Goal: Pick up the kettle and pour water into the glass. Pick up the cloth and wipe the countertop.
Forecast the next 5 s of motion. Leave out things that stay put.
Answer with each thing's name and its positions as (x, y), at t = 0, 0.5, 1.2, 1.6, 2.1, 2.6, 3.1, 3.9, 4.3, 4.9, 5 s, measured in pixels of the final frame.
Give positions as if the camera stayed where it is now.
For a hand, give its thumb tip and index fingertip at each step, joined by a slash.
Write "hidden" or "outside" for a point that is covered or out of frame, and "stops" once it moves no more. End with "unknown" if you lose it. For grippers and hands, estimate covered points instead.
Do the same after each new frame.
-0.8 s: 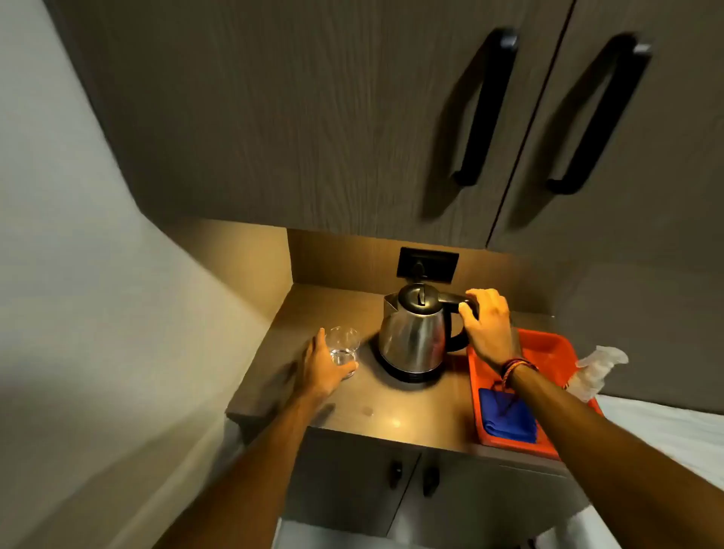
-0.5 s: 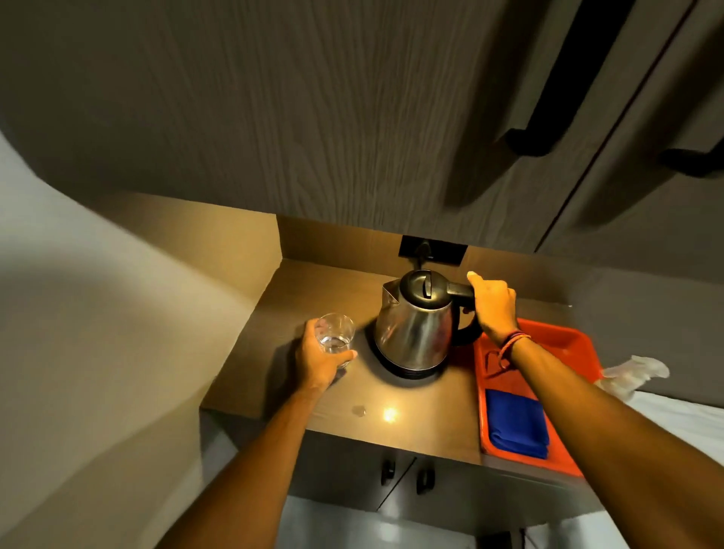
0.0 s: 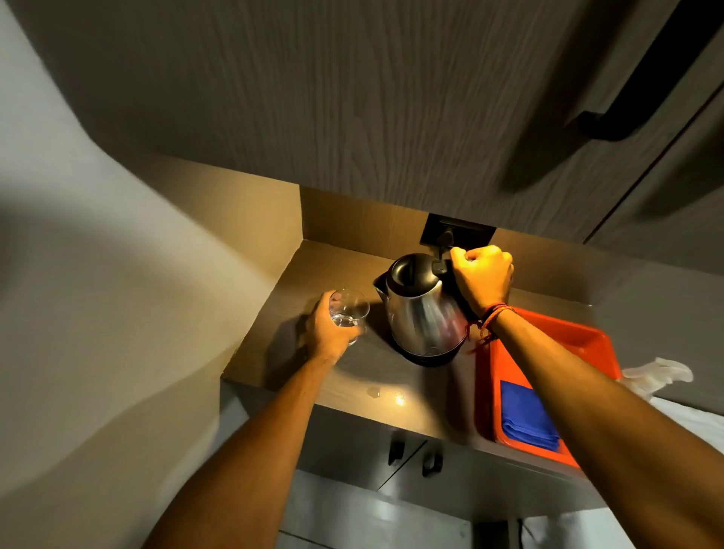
stainless steel electric kettle: (423, 308) (408, 306) (407, 302) (411, 298) (422, 305) (435, 310) stops
clear drinking glass: (348, 314) (342, 317) (348, 328) (351, 327) (351, 318) (351, 312) (360, 305) (357, 314) stops
folded blue cloth: (529, 415) (529, 415) (529, 415) (529, 415) (529, 415) (529, 415) (529, 415) (538, 408) (477, 374) (375, 392) (379, 390)
left hand: (366, 329)/(341, 296) (357, 333)/(337, 309) (361, 352)/(345, 310) (365, 352)/(347, 312) (369, 338)/(345, 303) (372, 329)/(346, 298) (387, 318)/(352, 277) (532, 434)/(522, 414) (454, 370)/(466, 380) (353, 356)/(343, 350) (359, 343)/(330, 324)
right hand: (458, 252)/(468, 279) (395, 247)/(415, 267) (370, 262)/(397, 277) (381, 252)/(408, 275) (450, 244)/(459, 272) (490, 268)/(492, 295) (516, 285)/(501, 305) (541, 406)/(544, 418) (488, 366)/(498, 362) (373, 385)/(386, 359) (359, 394)/(370, 362)

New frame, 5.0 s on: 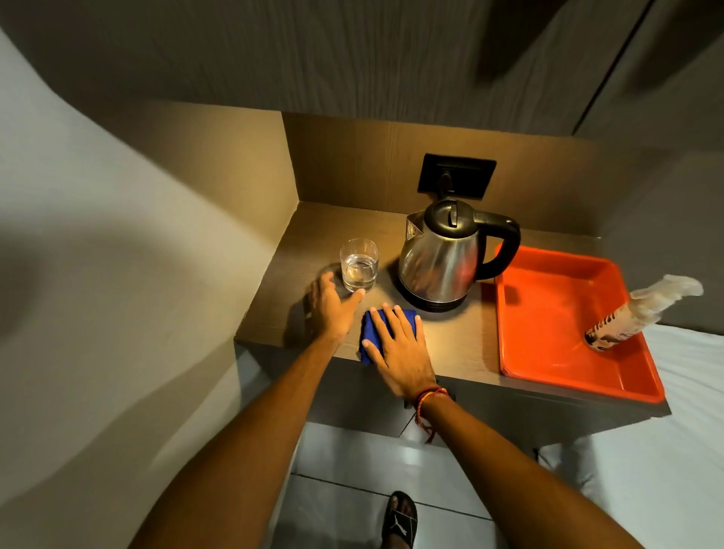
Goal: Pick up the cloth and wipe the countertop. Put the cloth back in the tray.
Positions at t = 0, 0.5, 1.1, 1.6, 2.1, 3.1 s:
clear drinking glass: (359, 266) (339, 256) (284, 255) (330, 274) (360, 281) (366, 291)
folded blue cloth: (387, 335) (379, 312) (341, 285) (380, 329) (428, 343) (546, 332)
left hand: (363, 293)/(334, 278) (362, 268)/(328, 250) (309, 267)/(269, 246) (353, 291)/(319, 264) (382, 298)/(346, 272) (529, 315)/(512, 313)
right hand: (367, 340)/(376, 311) (358, 315)/(371, 288) (316, 295)/(326, 269) (361, 344)/(367, 309) (411, 343)/(417, 315) (567, 329)/(568, 335)

